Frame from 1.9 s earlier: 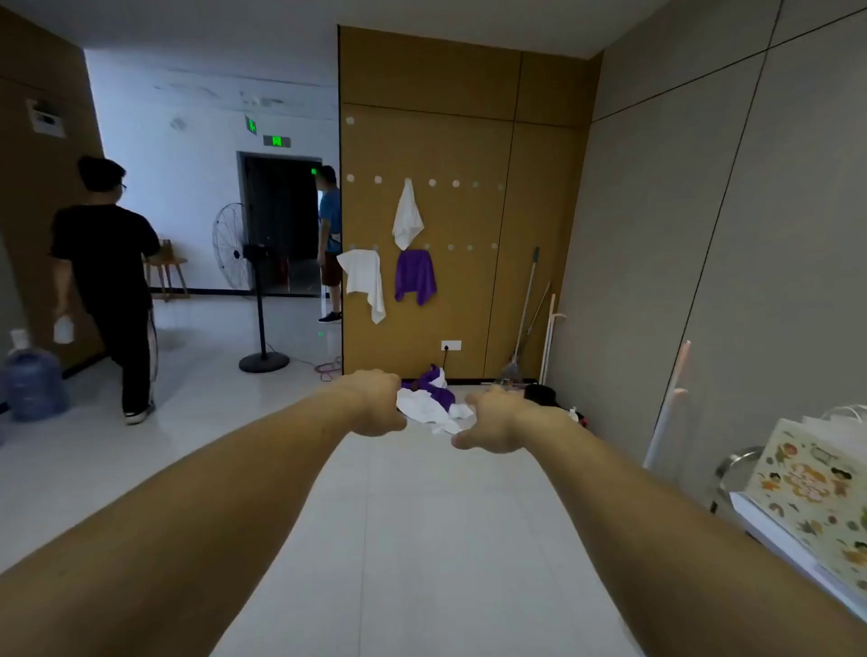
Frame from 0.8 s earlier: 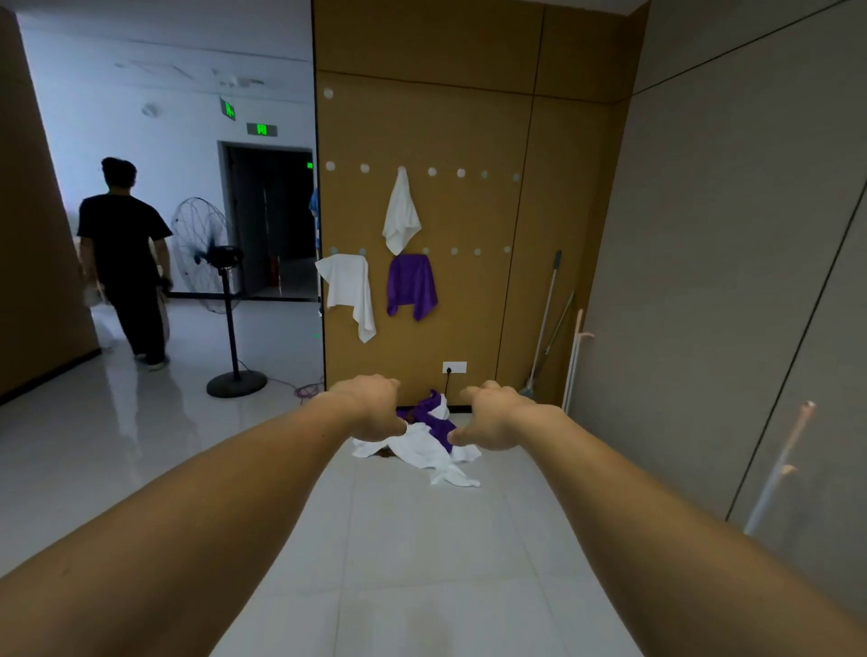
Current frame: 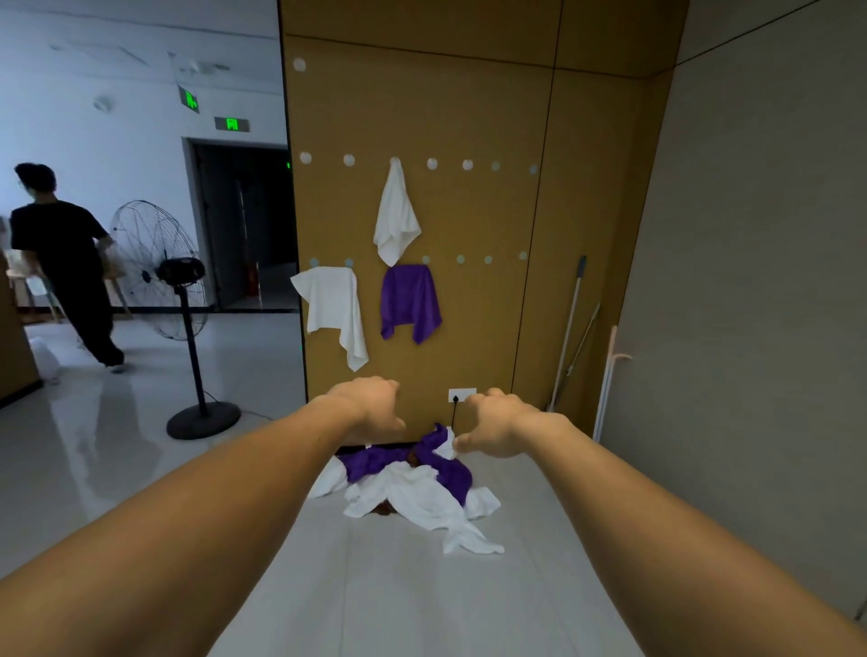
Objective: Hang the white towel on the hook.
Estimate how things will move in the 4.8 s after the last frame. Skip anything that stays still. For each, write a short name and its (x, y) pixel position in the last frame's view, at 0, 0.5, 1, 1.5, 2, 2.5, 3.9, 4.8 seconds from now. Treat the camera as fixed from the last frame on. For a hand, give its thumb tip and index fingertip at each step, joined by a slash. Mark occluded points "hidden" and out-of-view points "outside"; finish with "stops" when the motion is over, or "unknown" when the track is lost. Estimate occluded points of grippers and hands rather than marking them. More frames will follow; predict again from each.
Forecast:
white towel: (333, 303) (333, 303) (333, 303) (333, 303) (333, 303) (333, 303) (336, 300) (338, 274)
left hand: (399, 421)/(395, 393) (395, 347)/(388, 329) (375, 314)/(370, 302) (372, 299)/(369, 288) (363, 283)/(358, 272) (349, 266)/(348, 257) (345, 269)/(345, 269) (339, 229)/(338, 232)
right hand: (454, 439)/(467, 404) (432, 351)/(439, 328) (397, 320)/(406, 302) (389, 304)/(395, 293) (376, 286)/(382, 280) (361, 273)/(367, 272) (352, 273)/(353, 277) (353, 246)/(354, 250)

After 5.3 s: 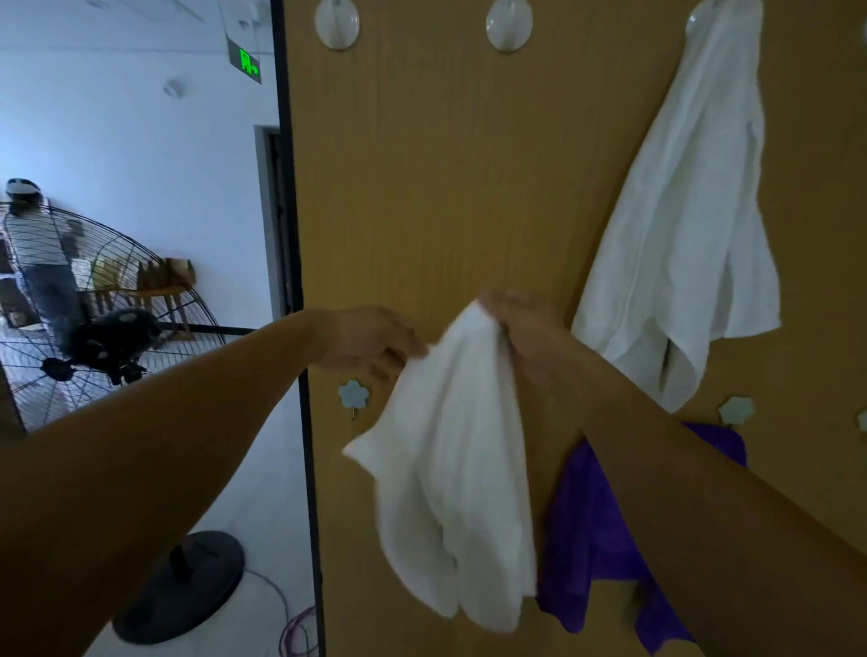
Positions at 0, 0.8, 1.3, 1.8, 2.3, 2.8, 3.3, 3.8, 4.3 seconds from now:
white towel: (454, 467) (439, 461) (452, 440) (425, 434) (382, 329) (329, 314) (295, 213) (312, 172) (297, 213)
left hand: (426, 354)/(428, 365) (418, 299)/(412, 316) (432, 316)/(429, 328) (415, 232)/(435, 247) (374, 149)/(384, 164) (308, 128)/(326, 141) (299, 16)/(303, 30) outside (312, 28)/(303, 37)
right hand: (475, 297)/(467, 306) (470, 319)/(480, 335) (478, 286)/(464, 295) (459, 242)/(450, 263) (403, 119)/(393, 132) (352, 103)/(350, 118) (343, 4)/(344, 29) outside (348, 3)/(364, 9)

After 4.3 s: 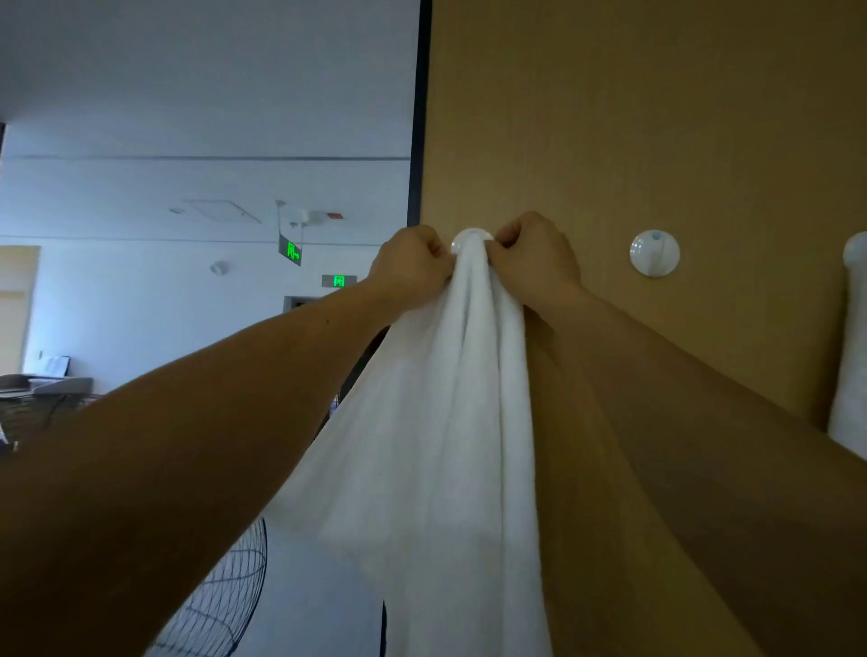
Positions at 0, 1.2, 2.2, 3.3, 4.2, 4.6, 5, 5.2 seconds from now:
white towel: (440, 461) (483, 511) (451, 492) (466, 500) hidden hidden hidden hidden
left hand: (447, 253)/(441, 262) (475, 335)/(453, 318) (430, 408)/(418, 373) (476, 411)/(453, 347) (429, 448)/(422, 457) outside outside outside
right hand: (489, 234)/(499, 238) (526, 372)/(523, 360) (508, 412)/(510, 390) (498, 412)/(551, 369) (540, 467)/(539, 461) outside outside outside

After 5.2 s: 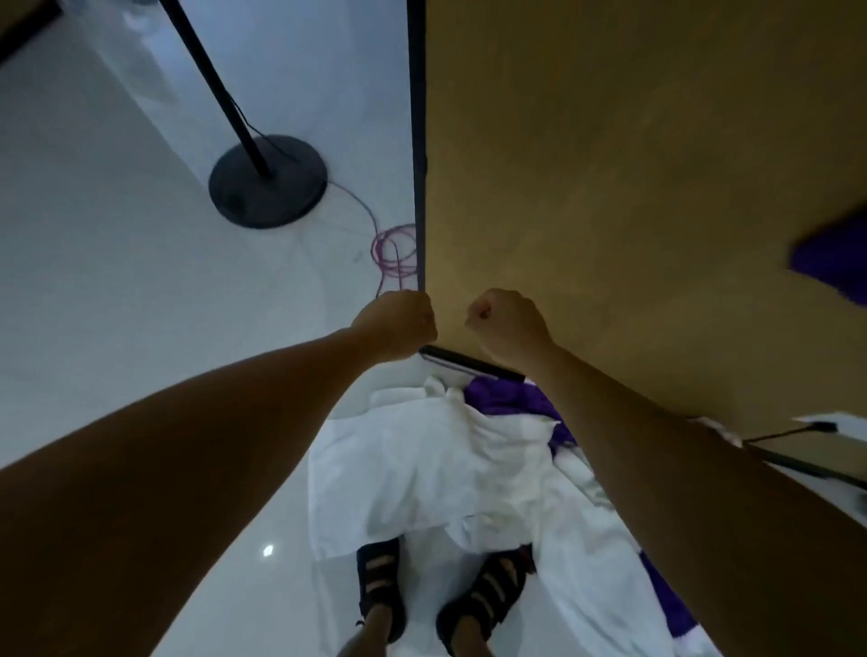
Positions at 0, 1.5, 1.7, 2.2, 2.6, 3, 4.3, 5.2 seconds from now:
white towel: (420, 474) hidden (414, 450) (472, 170) hidden hidden hidden hidden
left hand: (424, 327)/(421, 332) (413, 405)/(413, 391) (421, 404)/(421, 385) (489, 199)/(474, 212) unknown

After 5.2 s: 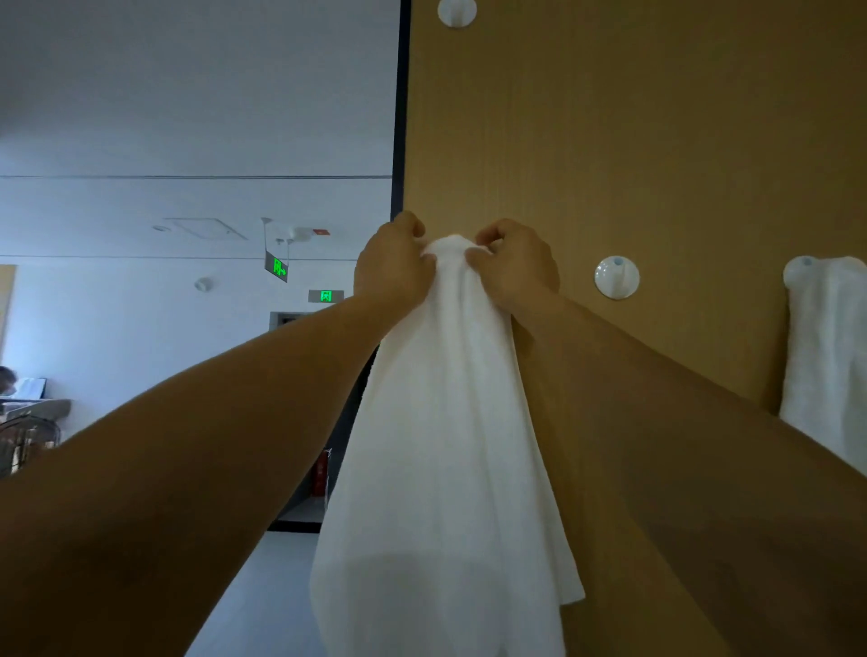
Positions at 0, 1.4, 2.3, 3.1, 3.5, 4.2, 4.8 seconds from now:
white towel: (444, 467) (444, 519) (452, 515) (459, 518) (460, 541) stops
white towel: (829, 366) (829, 366) (829, 366) (829, 366) (829, 366) (850, 509) (849, 442)
left hand: (426, 246)/(421, 231) (434, 300)/(429, 302) (459, 370)/(440, 311) (483, 450)/(488, 368) (588, 468)/(578, 395) (820, 359)/(760, 323) (808, 268)/(801, 267)
right hand: (476, 245)/(478, 239) (478, 308)/(474, 327) (455, 379)/(477, 339) (523, 470)/(537, 428) (617, 469)/(614, 433) outside outside

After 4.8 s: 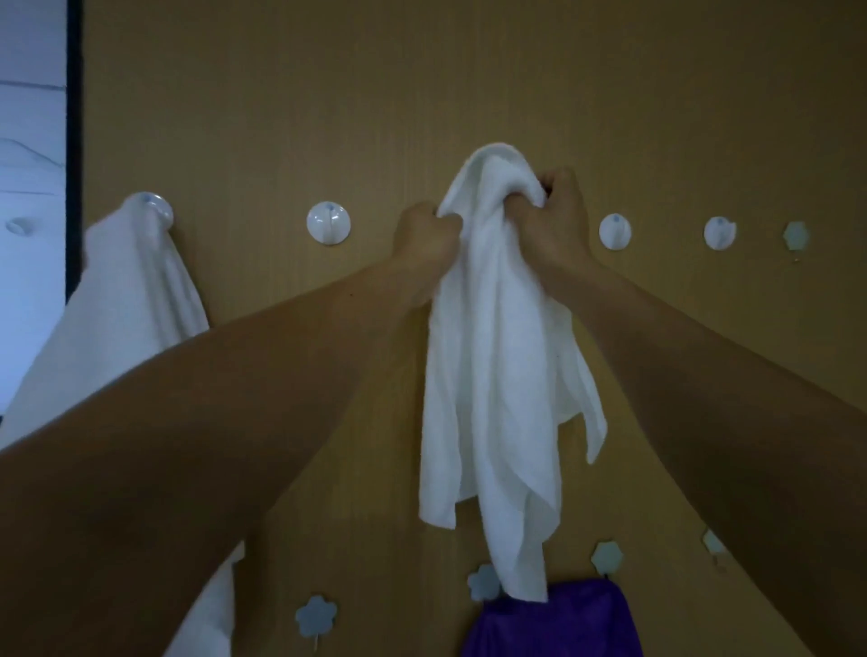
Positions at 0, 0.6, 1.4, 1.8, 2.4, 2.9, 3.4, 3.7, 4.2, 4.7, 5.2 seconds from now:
white towel: (499, 366) (404, 492) (384, 468) (353, 413) (340, 392) (346, 427) (333, 445) (345, 431) (336, 445) stops
left hand: (452, 219)/(456, 218) (386, 246)/(396, 272) unknown
right hand: (515, 192)/(527, 189) (435, 333)/(419, 346) (373, 278)/(373, 276) (368, 223)/(366, 237) (355, 210)/(352, 209) (362, 274)/(360, 266) (341, 315)/(355, 287) (358, 322)/(373, 314) (342, 329)/(363, 334) (340, 321)/(377, 319) (366, 412)/(378, 399)

